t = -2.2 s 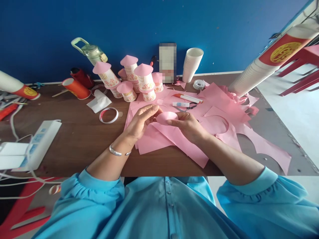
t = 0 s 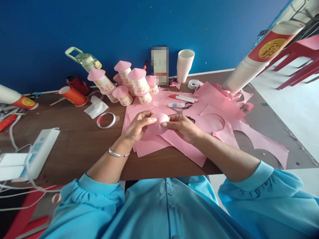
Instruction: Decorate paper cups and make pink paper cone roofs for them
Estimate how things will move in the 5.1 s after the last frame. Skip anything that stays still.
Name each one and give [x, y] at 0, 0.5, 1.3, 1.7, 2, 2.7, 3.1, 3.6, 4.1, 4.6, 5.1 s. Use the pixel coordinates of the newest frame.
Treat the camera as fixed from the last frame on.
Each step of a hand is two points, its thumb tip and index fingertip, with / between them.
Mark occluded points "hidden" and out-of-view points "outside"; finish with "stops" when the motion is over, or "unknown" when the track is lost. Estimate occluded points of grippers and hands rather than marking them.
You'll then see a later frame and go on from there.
pink paper cone: [159, 123] [159, 120] [158, 120] [157, 118] [158, 112] [157, 111] [159, 113] [157, 114] stops
left hand: [157, 119]/[158, 118] [156, 116]/[154, 118] [158, 117]/[163, 116] [155, 114]/[157, 116] [144, 102]/[156, 108] [151, 111]/[153, 111] [152, 111]/[152, 113] [149, 106]/[152, 106] [149, 107]/[151, 102] [151, 109]/[149, 112] [150, 109]/[148, 113]
right hand: [161, 126]/[162, 126] [162, 123]/[161, 123] [161, 122]/[161, 122] [163, 123]/[163, 124] [166, 116]/[168, 119] [165, 116]/[166, 117] [167, 113]/[165, 117] [166, 114]/[168, 120] [168, 113]/[169, 117] [166, 114]/[168, 121] [164, 118]/[165, 119]

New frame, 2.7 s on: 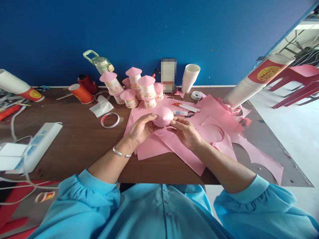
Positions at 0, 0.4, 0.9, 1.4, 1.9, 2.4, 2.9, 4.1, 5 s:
left hand: [157, 116]/[158, 116] [158, 116]/[158, 118] [155, 111]/[157, 111] [155, 111]/[157, 107] [157, 114]/[154, 116] [156, 114]/[153, 117] [157, 114]/[154, 116] stops

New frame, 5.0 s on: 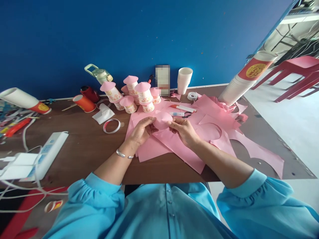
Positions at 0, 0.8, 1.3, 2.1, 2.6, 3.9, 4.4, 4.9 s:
pink paper cone: [162, 120] [163, 120] [160, 116] [135, 119] [135, 120] [132, 120] stops
white paper cup: hidden hidden hidden hidden hidden [183, 74] [182, 75] [186, 69]
left hand: [155, 118]/[154, 120] [155, 118]/[154, 119] [153, 117]/[151, 118] [130, 121]/[128, 119] [136, 130]/[139, 126] [183, 96]/[176, 84] unknown
right hand: [166, 122]/[170, 128] [168, 121]/[170, 125] [169, 116]/[168, 122] [165, 128]/[163, 129] unknown

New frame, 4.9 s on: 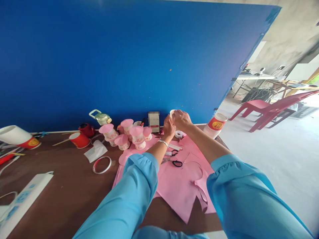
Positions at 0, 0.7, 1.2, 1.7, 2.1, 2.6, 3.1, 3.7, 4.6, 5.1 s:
white paper cup: [173, 115] [162, 142] [146, 154] [148, 154] [148, 154] [148, 154] [148, 154] [148, 154] [140, 151] [139, 152]
left hand: [175, 120]/[172, 112] [160, 150]/[156, 136] [143, 158]/[143, 150] [145, 158]/[145, 151] [145, 158]/[145, 151] [145, 158]/[145, 151] [145, 158]/[145, 151] [146, 159]/[146, 151] [137, 155]/[136, 148] [137, 157]/[134, 150]
right hand: [174, 115]/[173, 117] [172, 142]/[169, 145] [163, 135]/[156, 129] [159, 134]/[155, 130] [158, 135]/[156, 126] [162, 135]/[157, 130] [154, 139]/[153, 135] [152, 140]/[152, 138] [145, 147]/[144, 148] [150, 144]/[145, 144]

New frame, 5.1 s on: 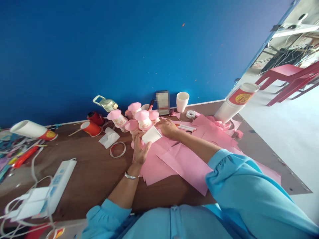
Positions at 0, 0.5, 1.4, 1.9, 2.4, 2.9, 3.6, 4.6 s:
white paper cup: [152, 136] [162, 140] [154, 137] [157, 141] [163, 144] stops
black-handled scissors: hidden [181, 141] [189, 142] [194, 141] stops
white and blue glue stick: [178, 134] [178, 134] [178, 134] [178, 134] [178, 134] [178, 134] [177, 134] [179, 144]
left hand: [150, 141]/[146, 134] [160, 146]/[158, 136] [143, 135]/[150, 135] [157, 147]/[155, 132] [159, 146]/[157, 135] [154, 142]/[153, 135] [172, 145]/[168, 140] [177, 145]/[173, 142]
right hand: [160, 127]/[155, 127] [185, 140]/[181, 139] [192, 138]/[189, 137] [180, 136]/[177, 135] [168, 131]/[165, 129] [176, 125]/[173, 122] [182, 134]/[179, 132] [185, 147]/[179, 145]

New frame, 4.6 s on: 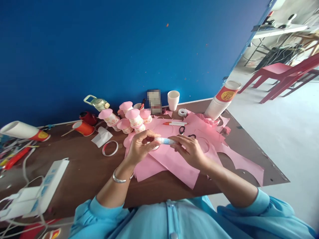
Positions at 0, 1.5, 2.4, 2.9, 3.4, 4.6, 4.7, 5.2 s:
white paper cup: [155, 145] [155, 145] [155, 145] [155, 145] [155, 145] [153, 142] [153, 143] [152, 139]
white and blue glue stick: [165, 141] [172, 126] stops
white marker pen: [178, 123] [176, 122] [156, 144] [159, 145] [162, 146] [174, 133] [174, 133] [180, 130]
left hand: [162, 141]/[160, 139] [145, 139]/[141, 148] [138, 150]/[141, 151] [145, 146]/[143, 155] [148, 149]/[148, 156] [151, 150]/[149, 136] [156, 151]/[151, 134] [152, 144]/[150, 133]
right hand: [171, 143]/[166, 142] [181, 121]/[180, 123] [159, 146]/[160, 146] [163, 146]/[161, 145] [164, 147]/[160, 146] [177, 125]/[174, 132] [177, 126]/[174, 132] [176, 128]/[174, 129]

